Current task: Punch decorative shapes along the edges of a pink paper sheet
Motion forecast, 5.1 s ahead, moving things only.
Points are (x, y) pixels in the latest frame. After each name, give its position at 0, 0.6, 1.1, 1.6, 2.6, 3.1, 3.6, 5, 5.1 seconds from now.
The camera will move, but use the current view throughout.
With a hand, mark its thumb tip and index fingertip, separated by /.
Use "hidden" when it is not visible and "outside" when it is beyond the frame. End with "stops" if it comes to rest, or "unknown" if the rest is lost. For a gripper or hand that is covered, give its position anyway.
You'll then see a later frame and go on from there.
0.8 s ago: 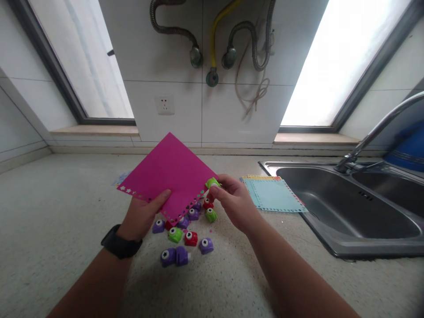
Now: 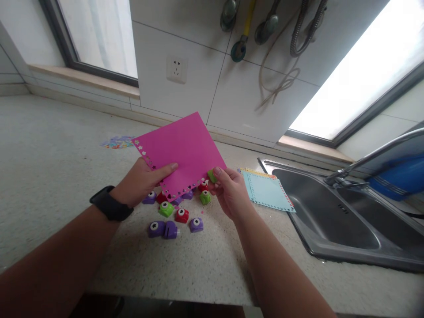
pink paper sheet: (180, 154) (181, 156) (180, 157) (180, 156) (176, 147) (177, 151) (172, 144) (176, 147) (178, 147)
green craft punch: (213, 176) (212, 176) (211, 175) (211, 176) (198, 197) (191, 209) stops
left hand: (179, 164)/(180, 152) (181, 165)/(182, 154) (181, 165)/(182, 151) (181, 166)/(182, 152) (173, 157)/(177, 150) (173, 159)/(177, 152) (168, 152)/(170, 144) (172, 156)/(174, 157) (173, 157)/(175, 158)
right hand: (213, 167)/(210, 177) (211, 169)/(210, 178) (210, 167)/(210, 178) (210, 168)/(210, 180) (189, 200)/(194, 201) (187, 207)/(188, 207) (203, 185)/(200, 186) (212, 167)/(218, 164) (218, 163)/(221, 163)

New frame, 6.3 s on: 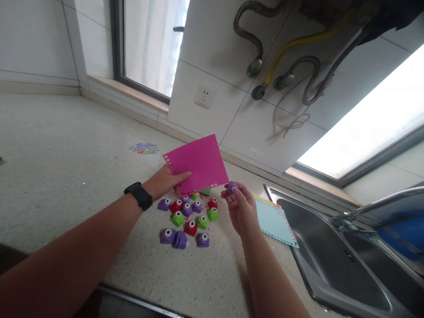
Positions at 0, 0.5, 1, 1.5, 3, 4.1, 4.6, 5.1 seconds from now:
purple craft punch: (231, 188) (227, 190) (229, 188) (230, 187) (215, 193) (227, 189) (225, 190) (223, 193)
left hand: (195, 173)/(193, 177) (194, 174)/(196, 174) (196, 176)/(196, 177) (195, 176)/(196, 174) (196, 177)/(199, 169) stops
right hand: (234, 188)/(232, 185) (230, 189)/(229, 187) (232, 187)/(230, 185) (232, 187)/(231, 185) (216, 194)/(214, 191) (230, 187)/(228, 185) (228, 189)/(225, 188) (226, 190)/(222, 193)

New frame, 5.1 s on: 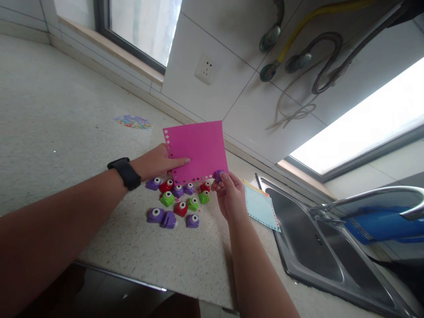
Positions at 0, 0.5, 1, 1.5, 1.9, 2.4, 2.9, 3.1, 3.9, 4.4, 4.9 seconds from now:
purple craft punch: (219, 176) (219, 177) (218, 177) (219, 177) (219, 177) (219, 177) (219, 177) (219, 177) (222, 178) (217, 180) (200, 187)
left hand: (193, 160)/(197, 150) (193, 161)/(196, 155) (193, 162)/(197, 153) (194, 162)/(197, 156) (193, 162)/(198, 155) (194, 163)/(198, 154) (194, 162)/(197, 155) (194, 163)/(197, 156) (193, 164)/(195, 159) (190, 157)/(193, 151) (190, 157)/(193, 151)
right hand: (222, 173)/(218, 176) (220, 174)/(219, 180) (220, 174)/(218, 177) (221, 173)/(218, 177) (221, 173)/(219, 177) (222, 172)/(220, 179) (222, 172)/(220, 179) (222, 173)/(220, 179) (225, 174)/(224, 180) (217, 177)/(213, 180) (196, 190)/(194, 186)

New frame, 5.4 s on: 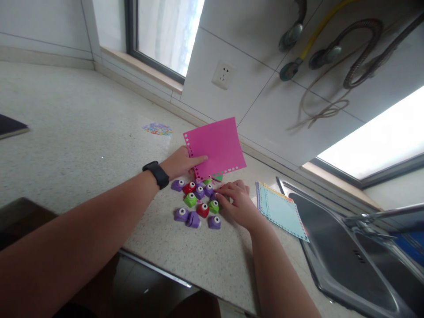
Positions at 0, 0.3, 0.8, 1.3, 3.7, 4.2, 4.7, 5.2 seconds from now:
pink paper sheet: (215, 148) (208, 133) (208, 131) (209, 132) (215, 147) (217, 147) (217, 149) (218, 155)
purple craft punch: (178, 185) (178, 185) (178, 185) (178, 185) (260, 183) (258, 184) (255, 183) (250, 183)
left hand: (210, 158)/(211, 157) (206, 146)/(204, 145) (205, 144)/(202, 142) (205, 144)/(204, 142) (212, 161)/(207, 161) (214, 161)/(204, 166) (215, 162)/(208, 165) (216, 165)/(213, 160)
right hand: (217, 194)/(213, 194) (216, 192)/(211, 187) (202, 198)/(196, 193) (173, 213)/(173, 187) (259, 187)/(261, 179) (258, 186)/(258, 180) (256, 186)/(255, 180) (254, 183)/(248, 181)

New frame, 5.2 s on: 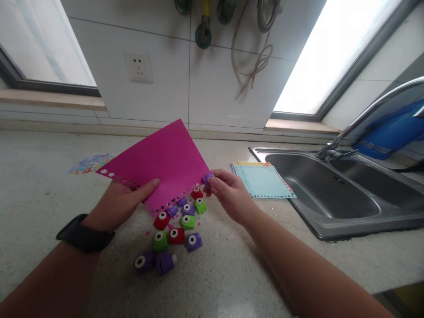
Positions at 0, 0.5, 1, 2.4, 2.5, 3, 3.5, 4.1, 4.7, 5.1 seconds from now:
purple craft punch: (208, 179) (207, 183) (206, 183) (206, 185) (206, 185) (214, 177) (214, 187) (206, 197) (205, 201) (205, 201)
left hand: (161, 179)/(160, 172) (163, 181)/(164, 170) (163, 181)/(164, 171) (164, 183)/(162, 168) (164, 183)/(163, 169) (161, 180)/(160, 163) (160, 182)/(163, 170) (159, 180)/(164, 166) (157, 179)/(162, 163) (156, 177)/(160, 163)
right hand: (208, 179)/(204, 178) (206, 180)/(204, 181) (205, 180)/(203, 182) (206, 180)/(204, 184) (205, 179)/(204, 184) (217, 169)/(213, 175) (204, 183)/(207, 190) (203, 187)/(207, 194) (205, 186)/(207, 190) (199, 195)/(196, 196)

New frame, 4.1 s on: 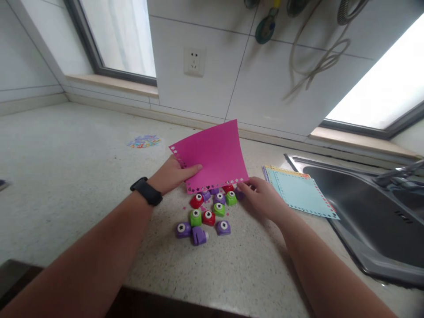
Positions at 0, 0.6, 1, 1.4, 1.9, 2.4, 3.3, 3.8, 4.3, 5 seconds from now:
pink paper sheet: (212, 155) (210, 155) (210, 154) (212, 156) (206, 151) (204, 151) (207, 167) (214, 155) (208, 157) (210, 151)
red craft punch: (228, 188) (228, 188) (228, 188) (228, 187) (254, 167) (252, 172) (248, 188) (243, 184) (239, 182) (236, 181)
left hand: (206, 166)/(208, 154) (204, 165)/(207, 152) (203, 163)/(205, 151) (205, 163)/(207, 154) (203, 158)/(203, 148) (204, 159)/(204, 150) (200, 175)/(201, 170) (186, 147)/(196, 162) (209, 163)/(199, 180) (208, 163)/(200, 177)
right hand: (238, 182)/(238, 190) (240, 181)/(239, 186) (234, 189)/(230, 188) (226, 185)/(227, 188) (260, 164)/(256, 162) (256, 168)/(252, 165) (252, 190)/(244, 179) (249, 183)/(238, 173) (245, 182)/(238, 171) (239, 181)/(234, 179)

